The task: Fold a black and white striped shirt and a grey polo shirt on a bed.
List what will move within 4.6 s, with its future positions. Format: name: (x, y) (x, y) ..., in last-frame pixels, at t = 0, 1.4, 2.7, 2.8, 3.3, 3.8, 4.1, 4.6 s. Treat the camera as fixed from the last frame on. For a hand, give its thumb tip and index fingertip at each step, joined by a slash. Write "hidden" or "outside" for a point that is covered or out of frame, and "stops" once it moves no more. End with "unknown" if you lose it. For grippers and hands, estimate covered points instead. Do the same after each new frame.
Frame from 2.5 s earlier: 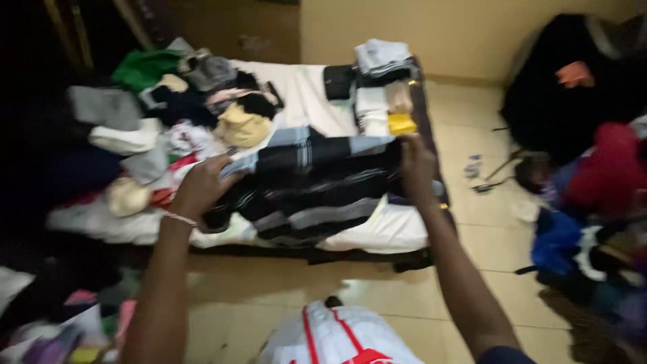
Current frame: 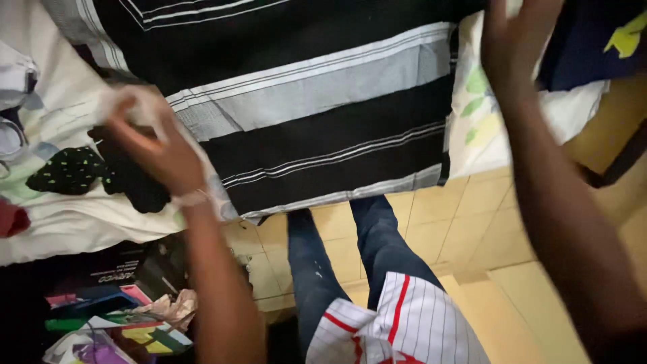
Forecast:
black, grey and white striped shirt: (298, 45) (264, 86) (370, 17) (370, 17) (413, 3) (370, 8) (314, 26) (336, 8)
left hand: (161, 107)/(130, 103) (137, 88)/(128, 40) (309, 117)/(310, 106) (334, 108)/(334, 98) outside outside outside (400, 38)/(388, 43)

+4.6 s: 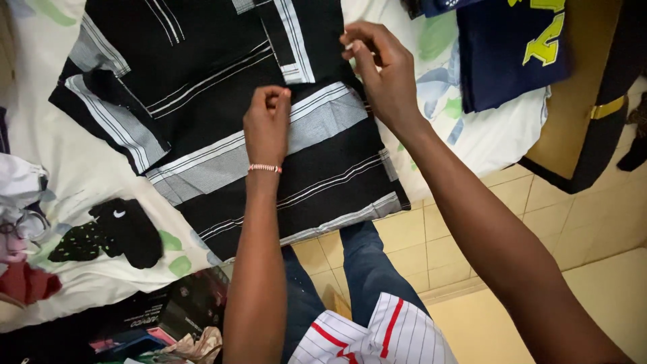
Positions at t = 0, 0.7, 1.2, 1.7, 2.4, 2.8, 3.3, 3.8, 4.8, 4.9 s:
black, grey and white striped shirt: (227, 85) (238, 85) (255, 82) (224, 132) (300, 178) (303, 181) (301, 173) (265, 145) (251, 81) (246, 80)
left hand: (287, 95)/(283, 98) (327, 26)/(323, 34) (335, 37)/(330, 49) (372, 219)/(372, 217) (263, 229)/(254, 226) (283, 233)/(280, 226) (255, 241)/(258, 239) (178, 153)/(178, 148) (132, 59)/(120, 65) (137, 53)/(122, 56)
right hand: (357, 43)/(349, 27) (374, 148)/(379, 154) (399, 203)/(408, 207) (386, 225)/(392, 224) (260, 245)/(265, 236) (260, 243)/(264, 234) (282, 243)/(287, 237) (265, 230)/(271, 222) (232, 205)/(239, 197) (234, 204)/(241, 196)

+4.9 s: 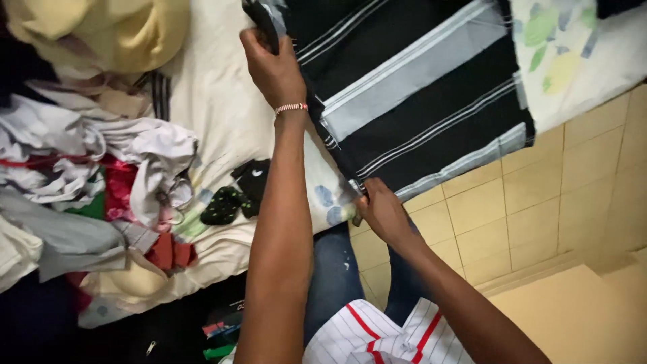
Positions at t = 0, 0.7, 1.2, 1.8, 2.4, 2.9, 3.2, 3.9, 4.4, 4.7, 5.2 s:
black, grey and white striped shirt: (394, 56) (426, 113) (431, 151) (423, 114) (408, 68) (394, 56) (397, 56) (375, 56) (367, 92) (363, 98) (377, 108)
left hand: (283, 34)/(268, 39) (375, 221)/(357, 213) (399, 236)/(389, 234) (395, 230)/(387, 229) (376, 82)/(333, 56) outside outside (434, 22)/(420, 22) (471, 130)/(470, 131) (481, 153)/(479, 152) (473, 175)/(470, 176)
right hand: (361, 199)/(367, 191) (372, 164)/(374, 170) (375, 194)/(375, 191) (403, 213)/(404, 213) (461, 166)/(452, 165) (529, 74)/(535, 60) (511, 101)/(531, 84) (503, 156)/(513, 141) (515, 182)/(518, 166) (508, 207)/(504, 190) (490, 180)/(488, 175)

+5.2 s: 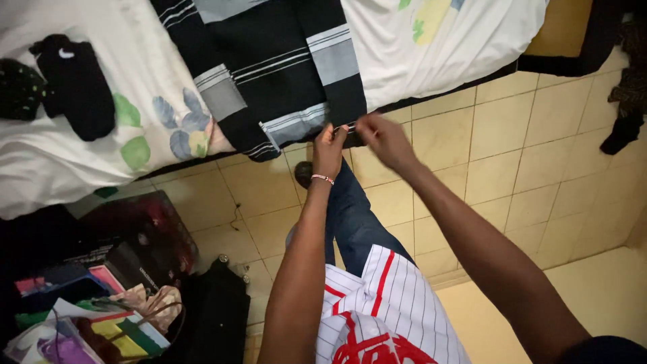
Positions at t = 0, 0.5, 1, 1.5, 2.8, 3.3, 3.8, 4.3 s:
black, grey and white striped shirt: (265, 51) (249, 9) (249, 9) (249, 9) (249, 9) (249, 9) (249, 9) (279, 59)
left hand: (347, 125)/(346, 130) (321, 133)/(323, 136) outside outside outside outside (270, 153)/(245, 132) (261, 143)/(259, 147)
right hand: (359, 129)/(359, 124) (356, 84)/(356, 83) (317, 17)/outside unknown

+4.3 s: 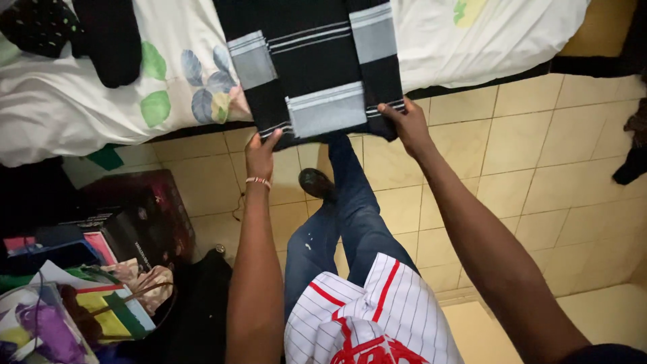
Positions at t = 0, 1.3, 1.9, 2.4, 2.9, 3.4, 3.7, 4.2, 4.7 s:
black, grey and white striped shirt: (308, 45) outside outside outside outside outside outside stops
left hand: (281, 128)/(277, 132) outside outside outside outside outside outside (214, 68)/(162, 17) (170, 44)/(202, 19)
right hand: (380, 104)/(383, 105) outside outside outside outside outside outside (362, 49)/outside (354, 12)/outside

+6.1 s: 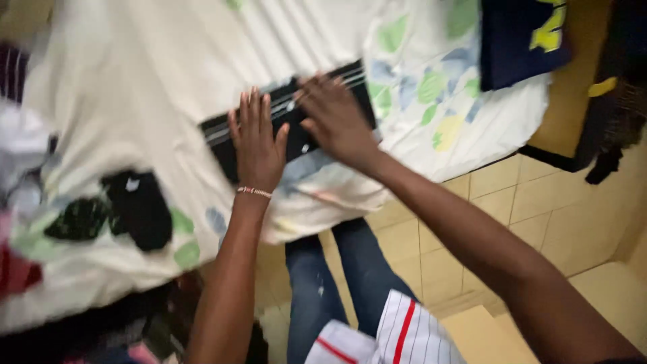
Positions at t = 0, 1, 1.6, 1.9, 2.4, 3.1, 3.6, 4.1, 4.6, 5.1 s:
black, grey and white striped shirt: (293, 126) (321, 168) (321, 151) (316, 152) (309, 151) (316, 149) (344, 194) (484, 136) (533, 56) (497, 66)
left hand: (281, 123)/(257, 92) (247, 194)/(253, 169) (272, 161)/(264, 156) (286, 175)/(271, 162) (322, 177)/(293, 155) (333, 159)/(325, 126) (328, 181)/(319, 174) (480, 136)/(455, 124) (507, 76)/(479, 69) (449, 166)/(446, 161)
right hand: (308, 117)/(302, 86) (386, 147)/(381, 130) (364, 142)/(369, 131) (344, 159)/(361, 144) (323, 169)/(323, 151) (329, 141)/(330, 141) (364, 173)/(355, 170) (511, 141)/(511, 126) (556, 80)/(576, 44) (526, 104)/(525, 87)

